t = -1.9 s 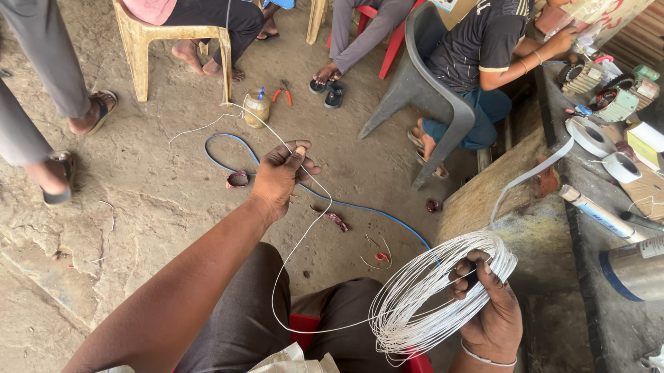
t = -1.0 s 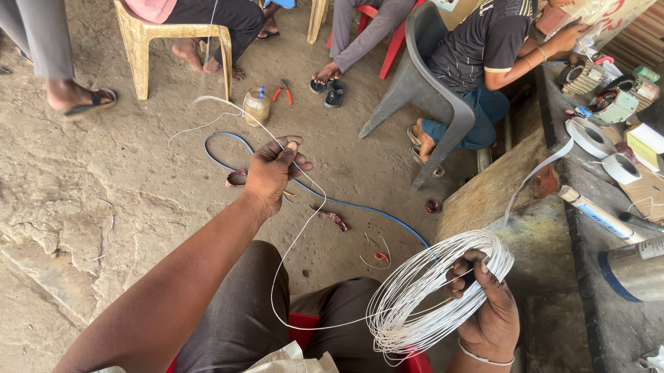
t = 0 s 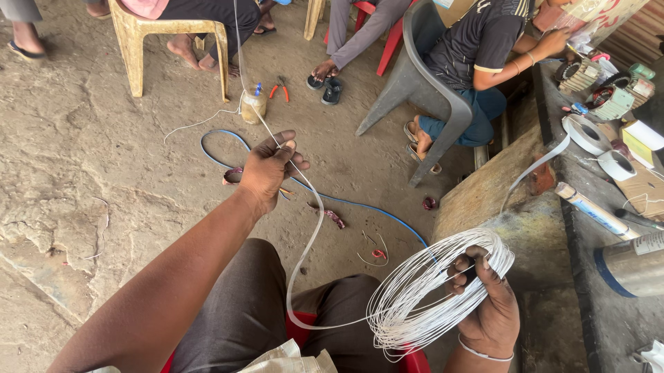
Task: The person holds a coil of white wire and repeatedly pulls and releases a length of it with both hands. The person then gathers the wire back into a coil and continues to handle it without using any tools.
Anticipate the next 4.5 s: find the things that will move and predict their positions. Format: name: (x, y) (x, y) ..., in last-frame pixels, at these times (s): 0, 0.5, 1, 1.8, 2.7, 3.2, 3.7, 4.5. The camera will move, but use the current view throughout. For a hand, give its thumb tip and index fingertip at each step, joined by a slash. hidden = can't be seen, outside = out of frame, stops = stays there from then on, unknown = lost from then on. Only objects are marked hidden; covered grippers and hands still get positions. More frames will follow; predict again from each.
coil of white wire: (440, 290) (433, 289) (423, 280) (422, 279) (426, 280) (449, 298) (438, 285) (434, 288)
left hand: (292, 144)/(297, 138) (316, 131)/(316, 124) (338, 161)/(337, 151) (369, 142)/(366, 125) (363, 142)/(364, 132) (349, 139)/(355, 132) (341, 145)/(345, 140) (333, 140)/(334, 130)
right hand: (486, 265)/(471, 255) (465, 257)/(453, 247) (475, 265)/(460, 253) (467, 263)/(453, 242) (475, 266)/(461, 243) (485, 267)/(470, 243) (488, 268)/(473, 244) (481, 270)/(464, 249)

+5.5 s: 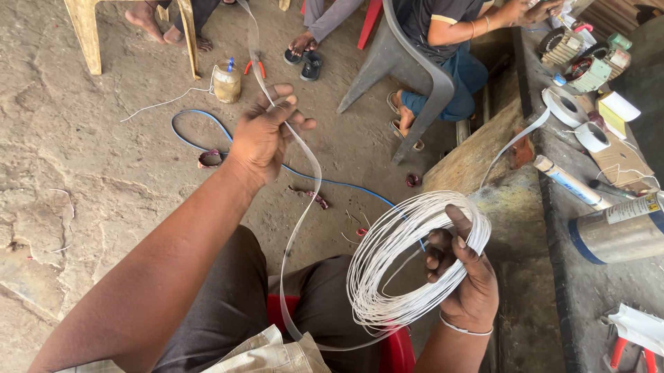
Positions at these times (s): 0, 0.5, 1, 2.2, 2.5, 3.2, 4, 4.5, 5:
coil of white wire: (418, 259) (423, 269) (420, 260) (421, 265) (425, 261) (422, 258) (424, 259) stops
left hand: (295, 102)/(294, 91) (285, 106)/(283, 97) (289, 111)/(289, 103) (283, 96)/(280, 79) (286, 109)/(285, 99) (279, 107)/(279, 102) (265, 118)/(261, 112) (305, 125)/(306, 118) (285, 176)/(287, 177)
right hand: (462, 244)/(451, 212) (462, 238)/(447, 207) (461, 241)/(450, 210) (456, 242)/(444, 212) (469, 242)/(451, 211) (467, 240)/(451, 216) (480, 246)/(461, 220) (465, 239)/(448, 213) (480, 245)/(461, 214)

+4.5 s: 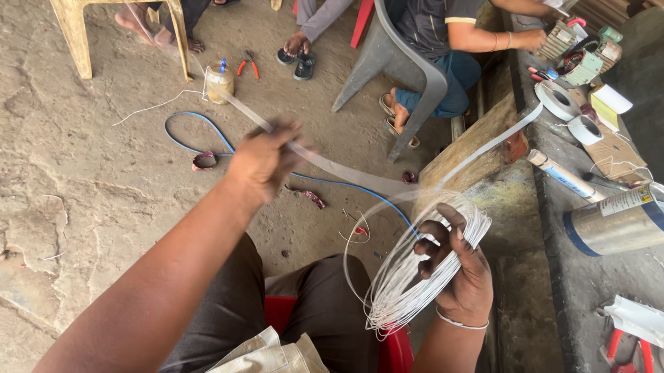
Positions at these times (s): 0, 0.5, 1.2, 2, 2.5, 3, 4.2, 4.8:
coil of white wire: (426, 263) (424, 259) (419, 250) (425, 254) (430, 271) (429, 265) (415, 264) (424, 265)
left hand: (298, 125)/(299, 117) (279, 176)/(282, 177) (311, 155)/(309, 150) (290, 138)/(286, 131) (273, 111)/(273, 107) (276, 132)/(276, 126) (257, 87)/(254, 79) (266, 102)/(267, 99)
right hand: (461, 235)/(443, 210) (476, 241)/(456, 210) (472, 240)/(458, 206) (474, 243)/(461, 208) (466, 239)/(451, 208) (473, 239)/(458, 207) (444, 232)/(427, 210) (454, 230)/(432, 205)

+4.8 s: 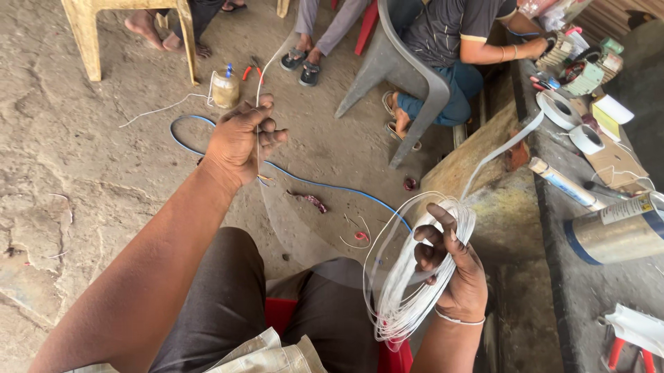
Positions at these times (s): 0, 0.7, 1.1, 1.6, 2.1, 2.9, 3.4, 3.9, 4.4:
coil of white wire: (424, 269) (423, 266) (422, 267) (426, 270) (415, 262) (430, 264) (434, 269) (432, 263) (439, 271)
left hand: (271, 106)/(272, 103) (284, 139)/(286, 138) (289, 112)/(288, 102) (276, 119)/(277, 113) (287, 106)/(288, 94) (281, 117)/(281, 104) (287, 141)/(289, 136) (288, 131)/(287, 120) (266, 150)/(268, 146)
right hand: (455, 235)/(433, 210) (466, 242)/(443, 213) (458, 242)/(440, 217) (463, 241)/(447, 208) (465, 243)/(444, 211) (467, 238)/(451, 212) (477, 243)/(457, 216) (470, 242)/(452, 217) (476, 245)/(459, 216)

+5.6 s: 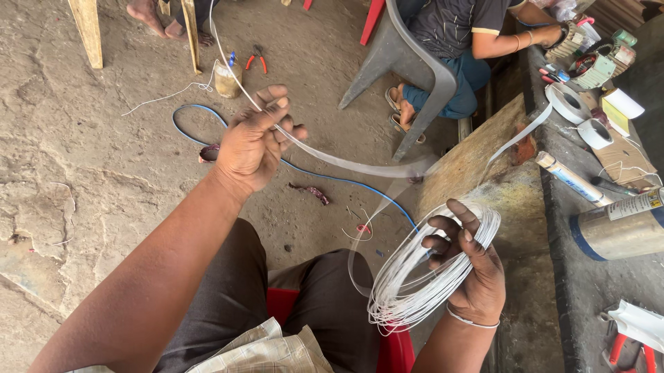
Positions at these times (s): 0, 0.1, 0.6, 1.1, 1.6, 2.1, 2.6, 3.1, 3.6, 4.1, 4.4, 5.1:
coil of white wire: (434, 264) (431, 262) (437, 268) (423, 254) (437, 267) (424, 254) (440, 266) (432, 256) (435, 267) (443, 267) stops
left hand: (283, 107)/(284, 93) (286, 109)/(286, 96) (288, 113)/(291, 102) (289, 115)/(293, 104) (284, 130)/(287, 128) (271, 119)/(270, 109) (277, 137)/(276, 132) (280, 152)/(279, 148) (288, 128)/(290, 120) (271, 157)/(267, 152) (256, 111)/(255, 103) (295, 148)/(295, 146)
right hand: (468, 236)/(452, 205) (469, 237)/(453, 207) (474, 239)/(454, 208) (465, 236)/(447, 211) (475, 237)/(456, 213) (468, 239)/(453, 219) (467, 238)/(456, 208) (478, 239)/(461, 217) (470, 235)/(452, 213) (486, 239)/(468, 215) (481, 237)/(460, 214) (473, 233)/(451, 213)

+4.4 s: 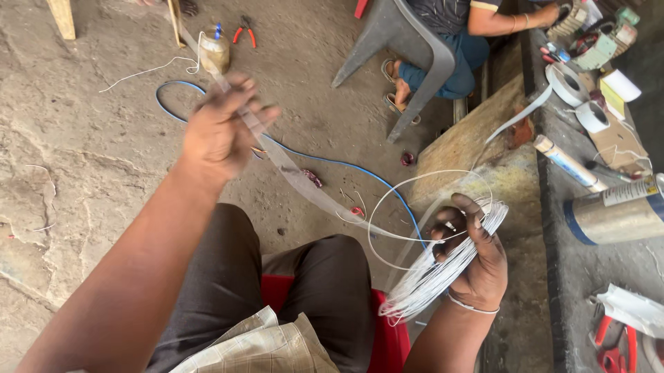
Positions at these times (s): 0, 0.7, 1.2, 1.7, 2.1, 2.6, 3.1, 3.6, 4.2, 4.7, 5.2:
coil of white wire: (443, 259) (437, 255) (426, 236) (441, 252) (408, 234) (428, 254) (416, 236) (437, 254) (442, 254) (440, 248) (449, 244)
left hand: (248, 92)/(245, 83) (289, 131)/(289, 128) (313, 100)/(310, 90) (256, 124)/(260, 121) (306, 54)/(310, 36) outside (162, 25)/(170, 13) (256, 92)/(264, 86) (249, 125)/(254, 116) (288, 169)/(291, 165) (279, 165)/(283, 154)
right hand: (479, 224)/(458, 200) (471, 220)/(450, 199) (473, 223)/(455, 201) (464, 217)/(447, 195) (453, 210)/(434, 192) (454, 217)/(434, 190) (453, 225)/(437, 198) (476, 232)/(459, 207) (485, 229)/(470, 209) (491, 229)/(476, 209) (495, 218)/(481, 206)

